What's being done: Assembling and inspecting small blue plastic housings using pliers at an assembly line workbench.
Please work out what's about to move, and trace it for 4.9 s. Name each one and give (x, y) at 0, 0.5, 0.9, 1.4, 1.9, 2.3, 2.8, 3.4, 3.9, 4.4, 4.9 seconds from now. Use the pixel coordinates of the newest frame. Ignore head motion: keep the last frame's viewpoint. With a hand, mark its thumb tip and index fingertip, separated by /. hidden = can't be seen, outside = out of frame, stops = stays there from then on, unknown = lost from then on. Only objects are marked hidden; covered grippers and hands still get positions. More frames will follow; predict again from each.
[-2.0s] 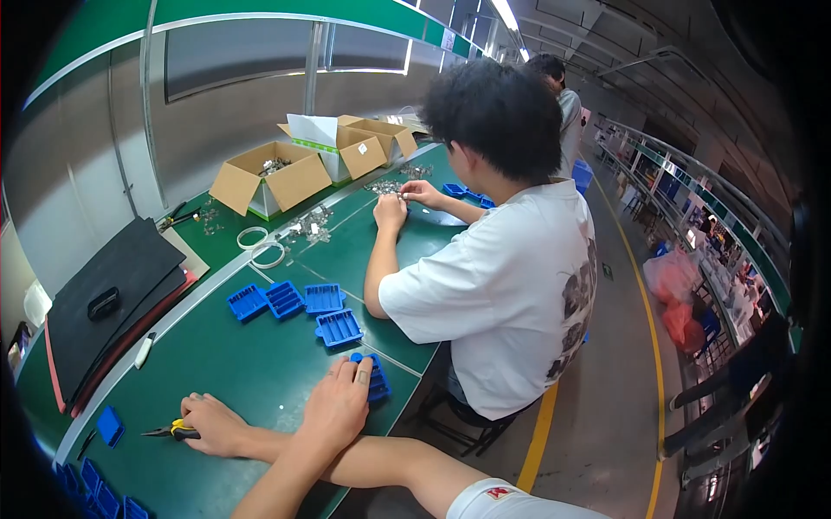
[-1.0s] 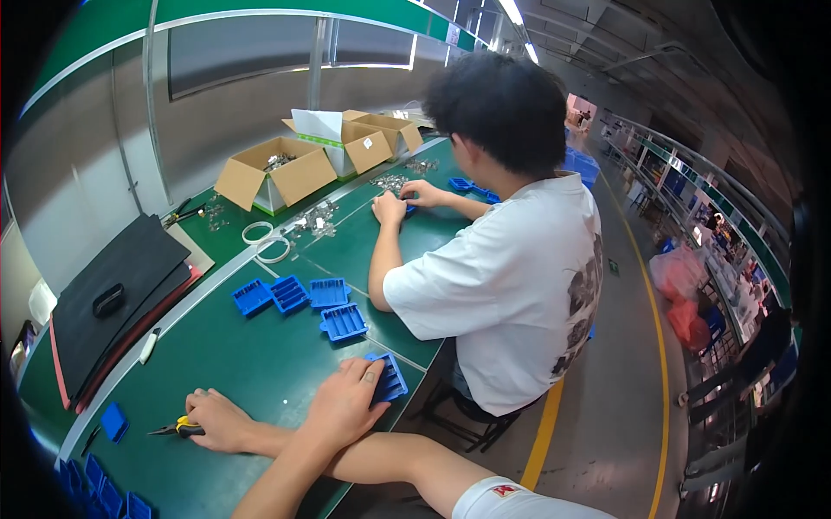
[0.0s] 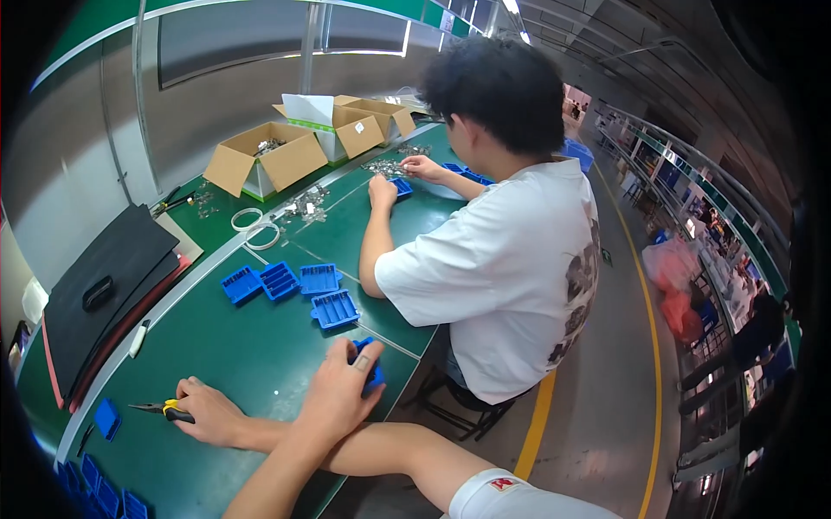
blue plastic battery housing: (369, 365) (238, 417) (154, 444) (141, 450) (145, 452) (143, 451) (141, 450) (145, 449) (143, 447) (132, 436) (128, 451)
yellow and black needle-nose pliers: (169, 410) (172, 382) (183, 421) (198, 444) (199, 446) (196, 450) (197, 458) (197, 461) (199, 462) (185, 433) (190, 449)
left hand: (379, 390)/(381, 350) (247, 420)/(241, 389) (167, 442)/(151, 427) (149, 446)/(134, 433) (152, 446)/(139, 437) (149, 445)/(134, 433) (149, 446)/(133, 433) (154, 444)/(134, 429) (151, 445)/(133, 430) (142, 456)/(127, 429) (137, 448)/(123, 449)
right hand: (175, 419)/(182, 416) (184, 397)/(188, 388) (194, 436)/(203, 436) (208, 456)/(211, 459) (210, 458)/(213, 459) (206, 462)/(219, 469) (209, 467)/(215, 472) (210, 470)/(217, 477) (212, 472)/(223, 480) (195, 444)/(204, 456) (200, 460)/(207, 467)

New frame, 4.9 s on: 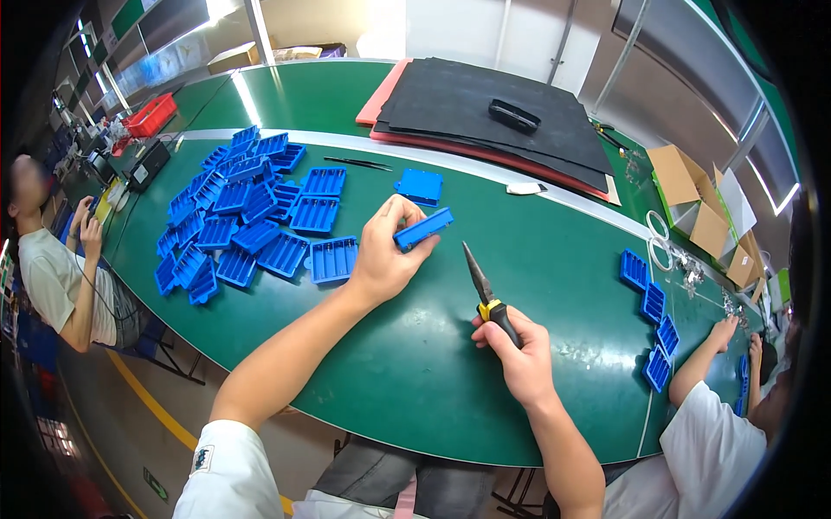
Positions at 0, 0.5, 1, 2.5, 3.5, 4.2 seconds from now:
blue plastic battery housing: (423, 230) (432, 244) (432, 246) (441, 247) (412, 243) (436, 244)
yellow and black needle-nose pliers: (490, 308) (489, 309) (489, 311) (485, 315) (452, 302) (475, 325)
left hand: (436, 240)/(422, 224) (442, 254)/(452, 224) (443, 254)/(451, 233) (450, 262)/(458, 230) (414, 253)/(427, 231) (449, 253)/(452, 225)
right hand: (487, 325)/(477, 330) (489, 329)/(477, 334) (489, 327)/(476, 335) (484, 331)/(472, 341) (460, 325)/(456, 350) (475, 343)/(464, 350)

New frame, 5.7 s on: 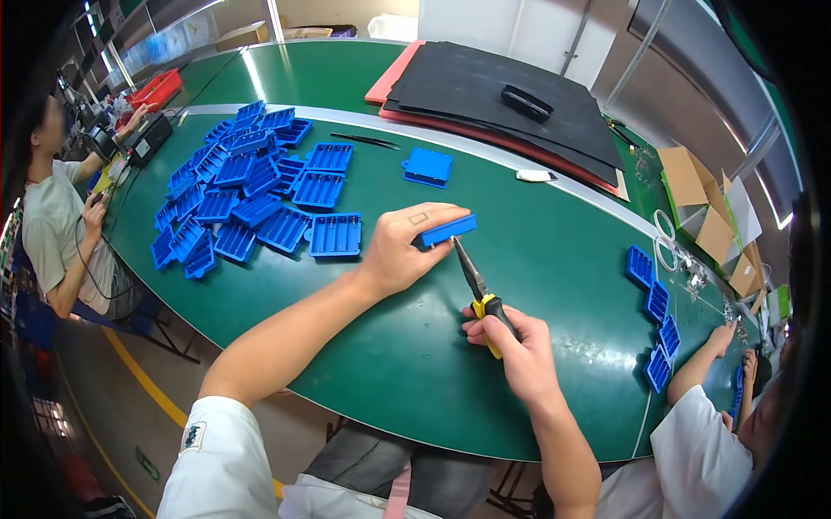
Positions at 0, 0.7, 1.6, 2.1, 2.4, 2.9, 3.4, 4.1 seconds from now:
blue plastic battery housing: (447, 232) (456, 235) outside (422, 460) (434, 456) (432, 461) (433, 469) (438, 468)
yellow and black needle-nose pliers: (486, 305) (487, 309) (541, 287) stops
left hand: (449, 241)/(467, 213) (452, 242)/(472, 219) outside (401, 463)/(400, 446) (410, 461)/(410, 439) (422, 459)/(425, 430) (410, 464)/(430, 443) (423, 456)/(437, 451)
right hand: (485, 320)/(471, 328) (490, 323)/(475, 337) (453, 499)/(435, 477) (434, 481)/(469, 461) (449, 474)/(445, 443) (445, 471)/(434, 445) (444, 470)/(432, 454) (450, 467)/(437, 457)

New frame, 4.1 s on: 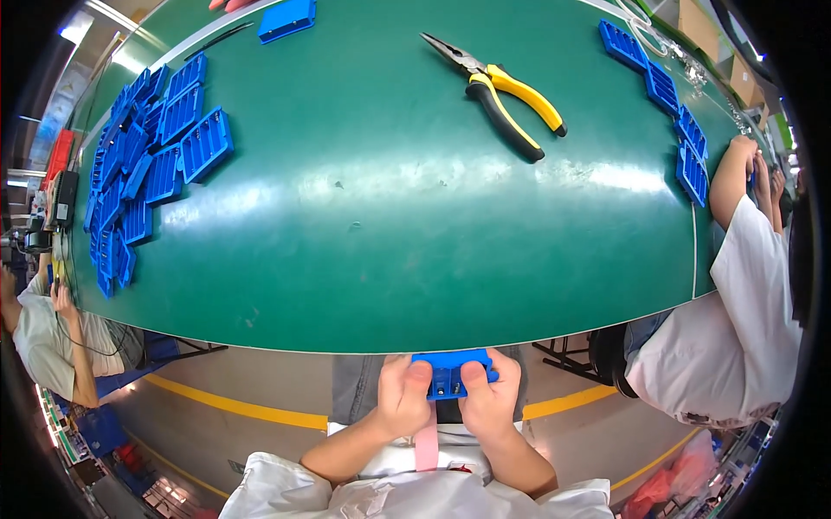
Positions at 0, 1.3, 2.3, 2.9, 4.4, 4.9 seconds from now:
blue plastic battery housing: (451, 371) (429, 352) (432, 383) (450, 385) (441, 376) (438, 371)
left hand: (421, 367)/(446, 346) (412, 347)/(409, 324) (420, 394)/(407, 353) (466, 394)/(446, 368) (402, 394)/(417, 339) (411, 377)/(429, 351)
right hand: (463, 367)/(449, 354) (443, 338)/(428, 334) (433, 364)/(436, 350) (465, 429)/(470, 338) (453, 380)/(434, 364) (449, 366)/(436, 357)

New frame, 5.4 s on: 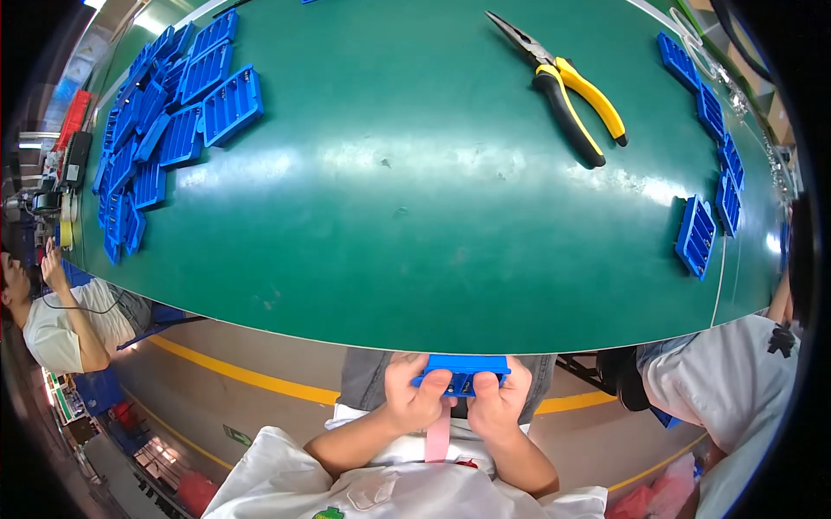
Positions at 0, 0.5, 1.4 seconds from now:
blue plastic battery housing: (462, 372) (447, 392) (118, 130)
yellow and black needle-nose pliers: (552, 69) (552, 69) (570, 79)
left hand: (446, 377)/(457, 350) (412, 375)/(425, 384) (108, 144)/(104, 140)
right hand: (480, 376)/(465, 355) (464, 374)/(452, 374) (535, 146)/(567, 123)

